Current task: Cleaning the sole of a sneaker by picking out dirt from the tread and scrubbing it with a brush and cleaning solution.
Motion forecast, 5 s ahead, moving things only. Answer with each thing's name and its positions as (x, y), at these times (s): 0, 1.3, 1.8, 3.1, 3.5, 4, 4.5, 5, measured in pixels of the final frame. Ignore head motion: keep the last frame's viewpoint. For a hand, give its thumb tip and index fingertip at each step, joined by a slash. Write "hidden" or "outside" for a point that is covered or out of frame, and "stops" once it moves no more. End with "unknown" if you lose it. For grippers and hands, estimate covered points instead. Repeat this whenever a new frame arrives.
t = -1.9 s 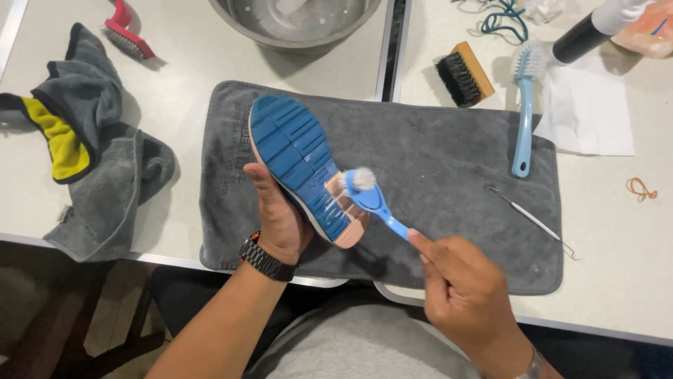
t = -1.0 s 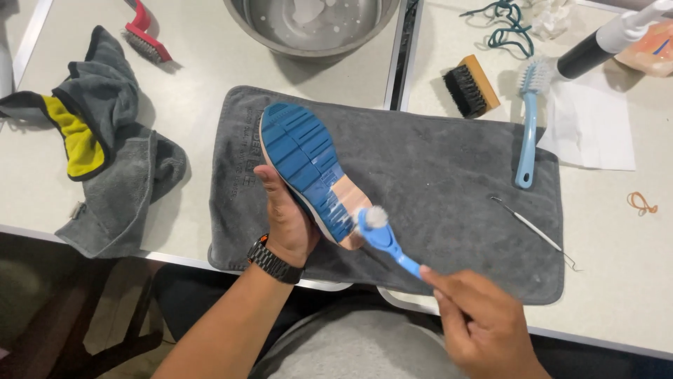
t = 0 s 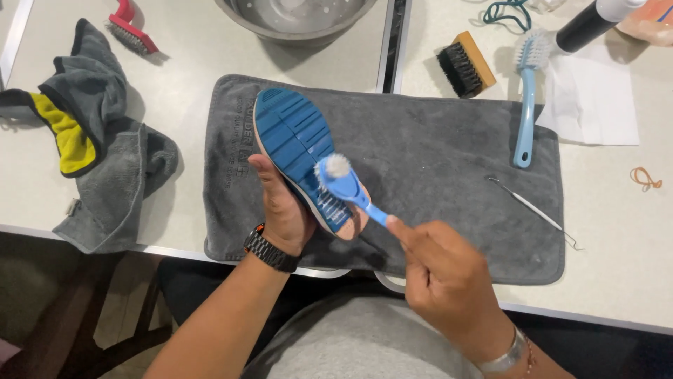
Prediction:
sneaker with blue and peach sole: (305, 160) (298, 160) (311, 137) (312, 154) (318, 157) (313, 152) (332, 133) (351, 104)
blue double-sided scrub brush: (366, 206) (390, 251) (396, 205) (388, 215) (399, 205) (397, 241) (397, 185) (409, 191)
left hand: (249, 164)/(306, 128) (235, 161)/(296, 132) (245, 133)/(316, 122) (246, 163)/(324, 140) (252, 166)/(328, 141) (254, 166)/(311, 121) (271, 132)/(336, 105) (292, 87)/(362, 85)
right hand: (416, 246)/(390, 225) (426, 284)/(411, 262) (444, 249)/(427, 229) (437, 257)/(421, 235) (443, 251)/(427, 228) (439, 275)/(424, 250) (442, 228)/(425, 206) (446, 225)/(425, 202)

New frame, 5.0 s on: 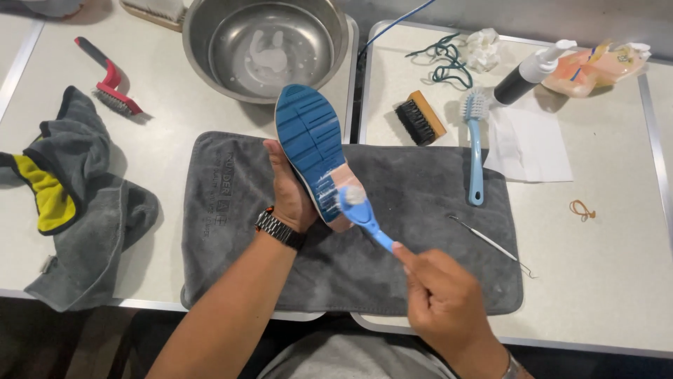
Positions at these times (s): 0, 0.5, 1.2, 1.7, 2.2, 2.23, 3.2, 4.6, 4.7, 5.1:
sneaker with blue and peach sole: (320, 156) (317, 154) (320, 155) (318, 156) (319, 156) (318, 155) (301, 149) (296, 168) (305, 171) (296, 171)
blue double-sided scrub brush: (375, 232) (362, 200) (356, 205) (388, 215) (372, 244) (369, 237) (379, 248) (371, 265) (385, 230) (394, 234)
left hand: (265, 144)/(329, 138) (267, 143)/(329, 134) (271, 144)/(327, 140) (269, 145)/(325, 131) (267, 144)/(322, 135) (267, 144)/(323, 140) (245, 144)/(312, 134) (233, 168)/(297, 186) (238, 167)/(308, 176) (231, 167)/(307, 168)
right hand: (411, 261)/(390, 241) (409, 243)/(379, 217) (406, 248)/(376, 222) (422, 255)/(397, 233) (410, 271)/(388, 250) (406, 270)/(383, 249) (416, 286)/(394, 260) (417, 295)/(398, 275) (424, 275)/(407, 254) (429, 277)/(413, 255)

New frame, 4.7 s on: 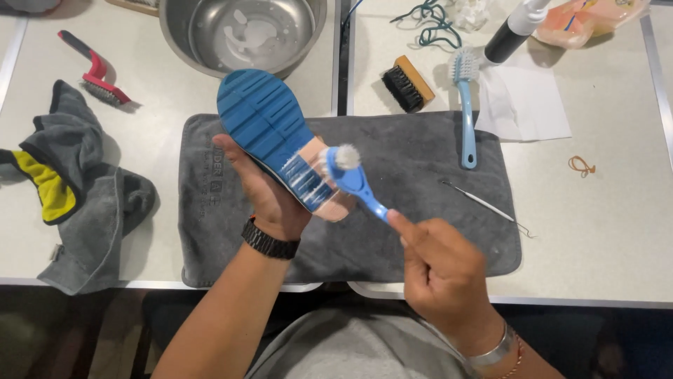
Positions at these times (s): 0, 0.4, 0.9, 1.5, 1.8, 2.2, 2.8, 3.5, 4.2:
sneaker with blue and peach sole: (282, 143) (272, 142) (272, 142) (284, 155) (289, 158) (272, 155) (289, 155) (302, 168) (307, 171)
blue double-sided scrub brush: (369, 199) (378, 202) (364, 231) (370, 229) (373, 213) (376, 229) (402, 207) (390, 204) (387, 205)
left hand: (214, 142)/(286, 148) (205, 141)/(283, 139) (210, 154)/(288, 129) (224, 165)/(295, 126) (232, 167)/(302, 133) (217, 165)/(291, 133) (226, 157)/(302, 139) (238, 167)/(312, 136) (247, 158)/(314, 137)
right hand: (411, 242)/(391, 221) (417, 243)/(397, 221) (405, 262)/(383, 240) (418, 265)/(390, 242) (418, 253)/(390, 230) (418, 268)/(388, 243) (411, 248)/(415, 225) (392, 229)/(383, 235) (396, 225)/(399, 244)

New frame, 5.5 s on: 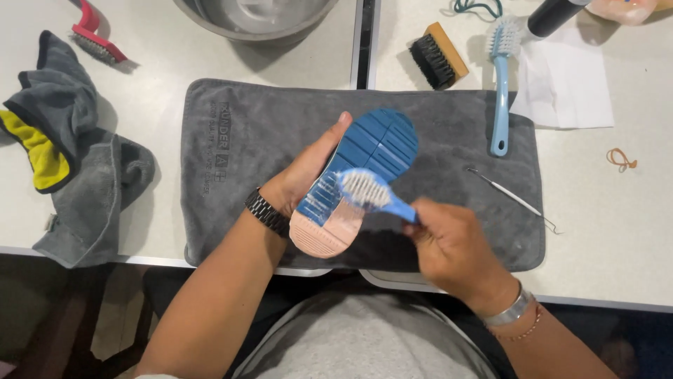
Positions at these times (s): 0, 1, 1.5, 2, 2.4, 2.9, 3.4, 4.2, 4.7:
sneaker with blue and peach sole: (354, 179) (349, 174) (349, 173) (354, 171) (351, 165) (354, 170) (350, 169) (349, 161) (335, 135)
blue double-sided scrub brush: (397, 207) (376, 224) (405, 224) (382, 207) (370, 218) (398, 193) (362, 239) (392, 243) (458, 196)
left hand: (349, 114)/(383, 147) (338, 112)/(380, 155) (348, 110)/(381, 139) (348, 111)/(381, 147) (340, 110)/(376, 141) (338, 110)/(358, 152) (334, 105)/(365, 156) (321, 105)/(375, 139) (308, 148)/(344, 107)
right hand: (405, 227)/(411, 247) (395, 237)/(400, 252) (410, 233)/(420, 249) (393, 221)/(407, 240) (383, 226)/(402, 244) (419, 220)/(418, 236) (400, 247)/(402, 258) (420, 253)/(415, 265) (451, 233)/(442, 245)

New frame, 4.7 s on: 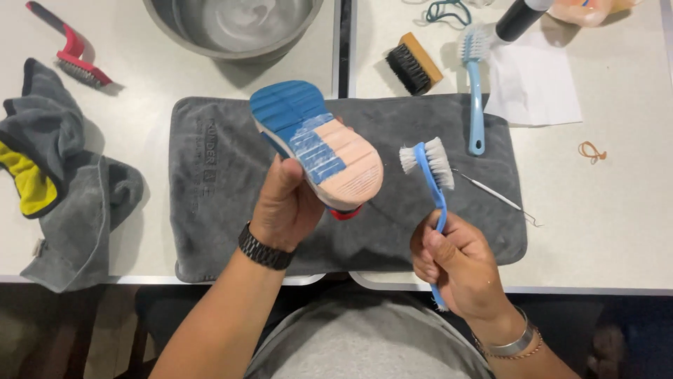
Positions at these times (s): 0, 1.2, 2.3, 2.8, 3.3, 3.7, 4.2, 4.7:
sneaker with blue and peach sole: (316, 145) (299, 160) (290, 161) (294, 163) (291, 159) (294, 159) (297, 163) (295, 172)
blue double-sided scrub brush: (437, 196) (412, 256) (408, 246) (399, 262) (401, 267) (419, 252) (407, 255) (414, 242)
left hand: (289, 159)/(323, 119) (286, 189)/(318, 143) (304, 199)/(314, 145) (306, 203)/(319, 149) (296, 199)/(308, 142) (295, 195)/(304, 134) (307, 203)/(324, 151) (319, 227)/(324, 151)
right hand: (433, 232)/(426, 244) (421, 264)/(419, 277) (408, 264)/(421, 281) (406, 268)/(421, 288) (415, 270)/(426, 286) (415, 271)/(426, 289) (406, 270)/(423, 287) (411, 264)/(425, 279)

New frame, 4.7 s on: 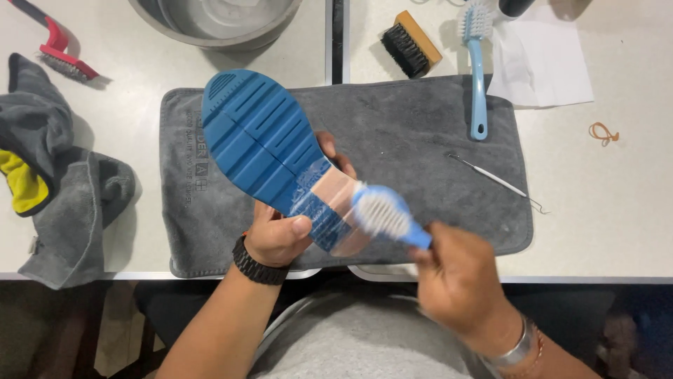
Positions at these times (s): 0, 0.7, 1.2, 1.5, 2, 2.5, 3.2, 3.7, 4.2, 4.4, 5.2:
sneaker with blue and peach sole: (282, 161) (292, 168) (299, 173) (304, 173) (301, 173) (310, 138) (298, 105) (298, 111) (289, 116) stops
blue double-sided scrub brush: (412, 233) (417, 206) (408, 217) (376, 252) (371, 251) (374, 210) (352, 170) (409, 130) (474, 93) (472, 125) (415, 189)
left hand: (308, 219)/(313, 138) (301, 229)/(323, 153) (310, 233)/(335, 159) (312, 237)/(338, 164) (316, 239)/(342, 169) (322, 197)/(336, 121) (229, 115)/(313, 79) (234, 121)/(307, 77) (207, 119)/(301, 85) (216, 125)/(297, 70) (223, 124)/(307, 80)
right hand: (409, 255)/(425, 271) (407, 241)/(423, 262) (400, 250)/(418, 273) (390, 257)/(414, 276) (385, 256)/(404, 272) (388, 214)/(411, 233) (362, 168)/(383, 189) (407, 141)/(412, 173) (481, 106)/(453, 155) (473, 142)/(461, 180) (417, 202)/(425, 232)

